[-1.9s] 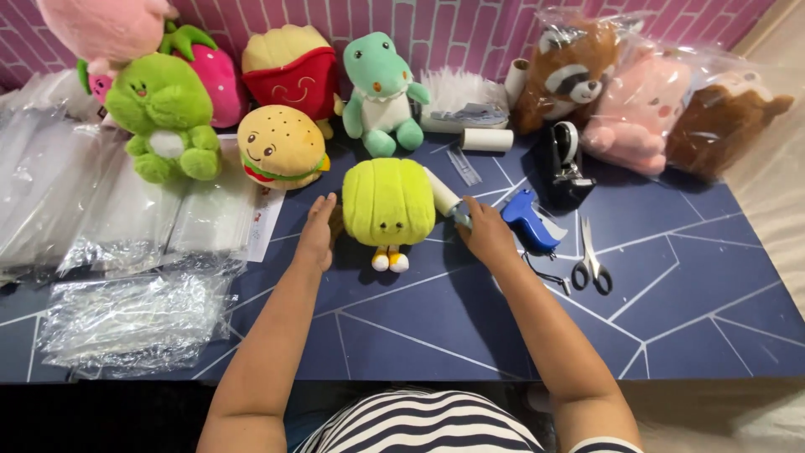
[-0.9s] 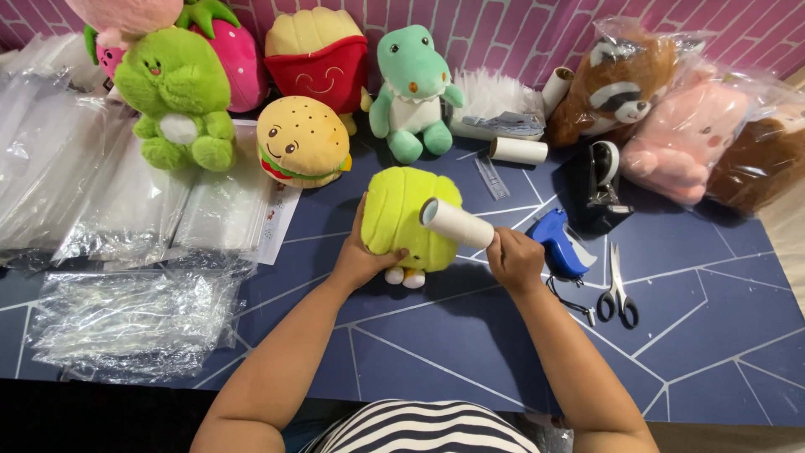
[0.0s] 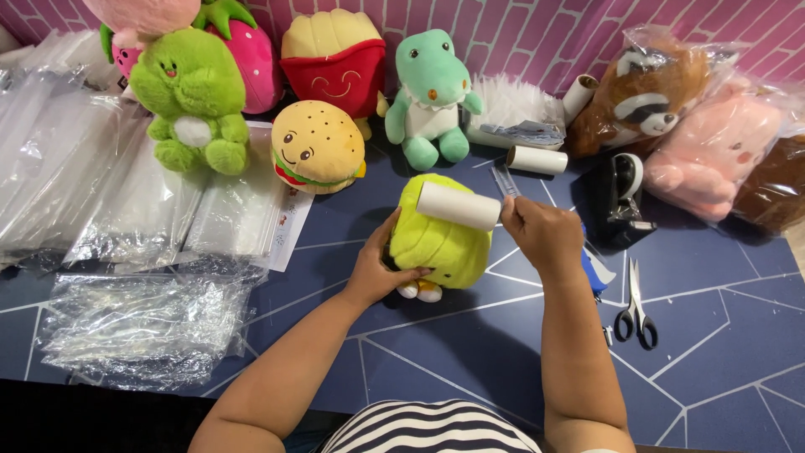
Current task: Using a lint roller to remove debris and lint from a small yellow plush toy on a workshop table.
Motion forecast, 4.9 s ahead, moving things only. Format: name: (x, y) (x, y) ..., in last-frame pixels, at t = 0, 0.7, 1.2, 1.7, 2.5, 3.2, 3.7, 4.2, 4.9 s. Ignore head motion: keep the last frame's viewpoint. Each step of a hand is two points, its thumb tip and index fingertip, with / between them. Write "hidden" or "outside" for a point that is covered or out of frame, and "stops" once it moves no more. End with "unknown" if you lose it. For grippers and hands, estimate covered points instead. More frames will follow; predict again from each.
yellow-green plush toy: (440, 235) (442, 232) (447, 235) (448, 233) (443, 231) (434, 225) (435, 223) (426, 221) (425, 219)
lint roller with light blue handle: (473, 209) (490, 185) (474, 210) (506, 178) (475, 222) (472, 206) (503, 183) (475, 205) (486, 190)
left hand: (431, 275)/(397, 205) (431, 273)/(398, 203) (427, 274)/(405, 209) (428, 273)/(407, 207) (428, 266)/(400, 204) (424, 253)/(389, 202) (425, 250)/(387, 203) (419, 243)/(378, 204) (413, 237)/(375, 206)
right hand: (509, 199)/(527, 228) (524, 188)/(532, 212) (511, 203)/(530, 232) (542, 185)/(544, 213) (509, 209)/(521, 239) (503, 199)/(511, 227) (530, 189)/(520, 219) (501, 200)/(501, 224) (508, 199)/(496, 224)

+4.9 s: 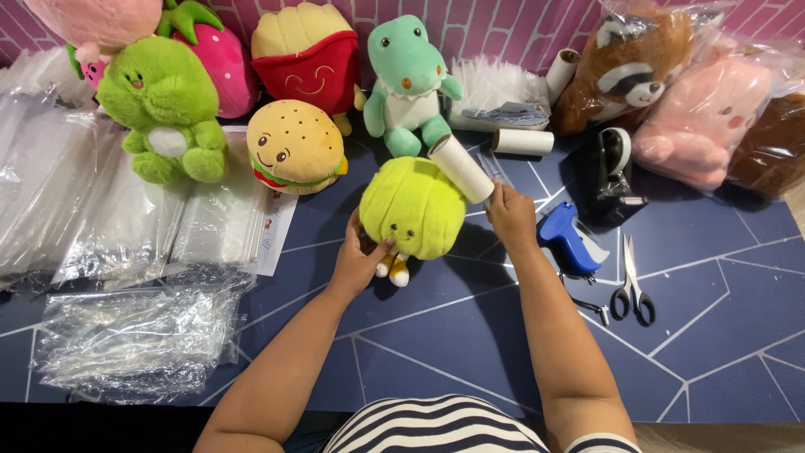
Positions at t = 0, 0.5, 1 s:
lint roller with light blue handle: (470, 177) (458, 203) (457, 221)

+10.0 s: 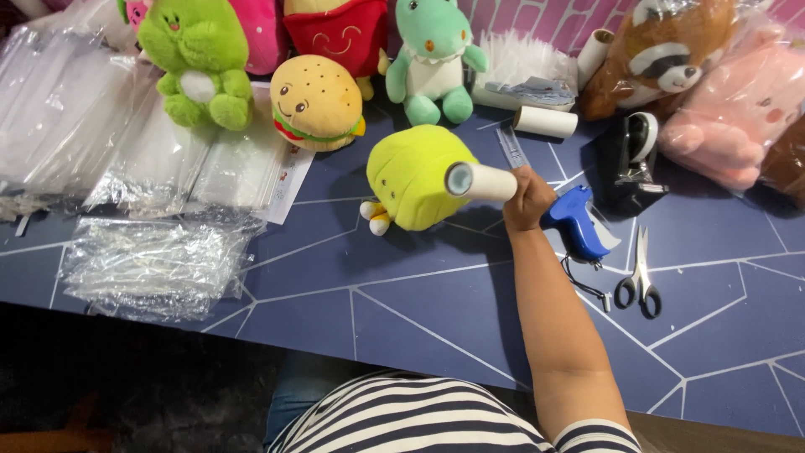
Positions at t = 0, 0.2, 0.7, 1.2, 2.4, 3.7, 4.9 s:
lint roller with light blue handle: (491, 184) (500, 169) (495, 157) (470, 168) (473, 182) (481, 165) (463, 169)
right hand: (525, 170)/(506, 184) (531, 163)/(514, 182) (524, 155)/(498, 188) (495, 162)/(483, 196) (495, 199)/(489, 195) (498, 191)/(501, 182) (573, 221)/(590, 197)

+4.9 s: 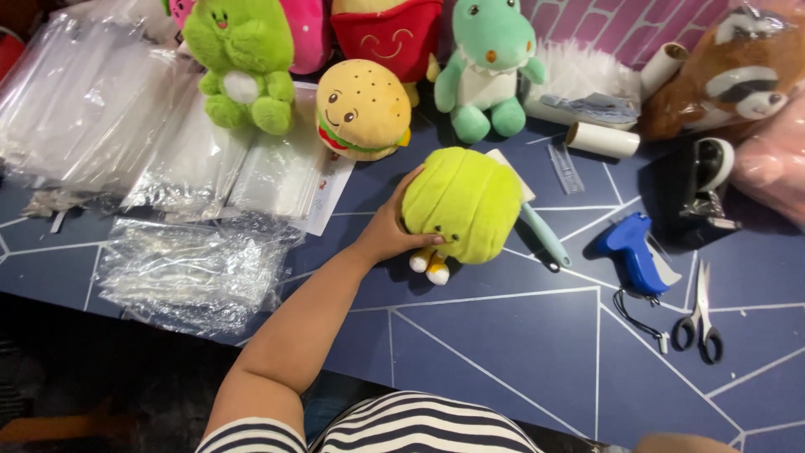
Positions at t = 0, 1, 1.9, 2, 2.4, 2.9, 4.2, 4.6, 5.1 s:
yellow-green plush toy: (460, 208) (462, 203) (466, 206) (467, 205) (470, 200) (457, 195) (456, 188) (462, 193) (465, 192)
lint roller with light blue handle: (522, 200) (522, 200) (522, 200) (524, 191) (544, 183) (487, 252) (512, 220) (474, 241) (476, 234)
left hand: (446, 242)/(419, 159) (447, 239)/(421, 159) (452, 254)/(420, 165) (451, 251)/(417, 169) (464, 238)/(418, 185) (443, 237)/(431, 207) (447, 233)/(406, 170) (448, 240)/(412, 175) (449, 242)/(416, 176)
right hand: (676, 288)/(695, 259) (614, 257)/(616, 244) (528, 226)/(541, 199) (523, 231)/(536, 199) (554, 216)/(556, 211) (515, 261)/(516, 251) (522, 251)/(530, 236) (498, 258)/(507, 245) (496, 257)/(504, 242)

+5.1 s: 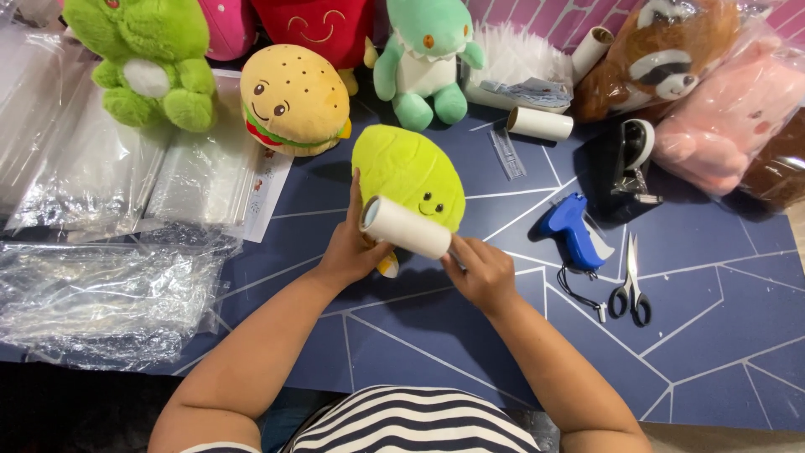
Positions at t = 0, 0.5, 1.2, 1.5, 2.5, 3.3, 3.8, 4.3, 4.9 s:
yellow-green plush toy: (407, 186) (411, 187) (412, 186) (413, 195) (407, 191) (392, 179) (389, 177) (384, 165) (394, 171)
lint roller with light blue handle: (419, 233) (427, 232) (432, 233) (469, 202) (496, 179) (471, 193) (461, 194) (478, 191) (430, 216)
left hand: (396, 239)/(355, 172) (394, 244)/(363, 175) (396, 249)/(368, 171) (386, 246)/(371, 171) (381, 238)/(360, 160) (376, 217)/(347, 162) (375, 213)/(363, 171) (364, 206)/(368, 195) (367, 205)/(359, 222)
right hand: (444, 250)/(451, 234) (450, 248)/(458, 234) (451, 253)/(458, 240) (483, 227)/(485, 220) (502, 213)/(491, 216) (483, 226)/(477, 223) (469, 224)/(470, 221) (481, 227)/(471, 229) (449, 237)/(457, 226)

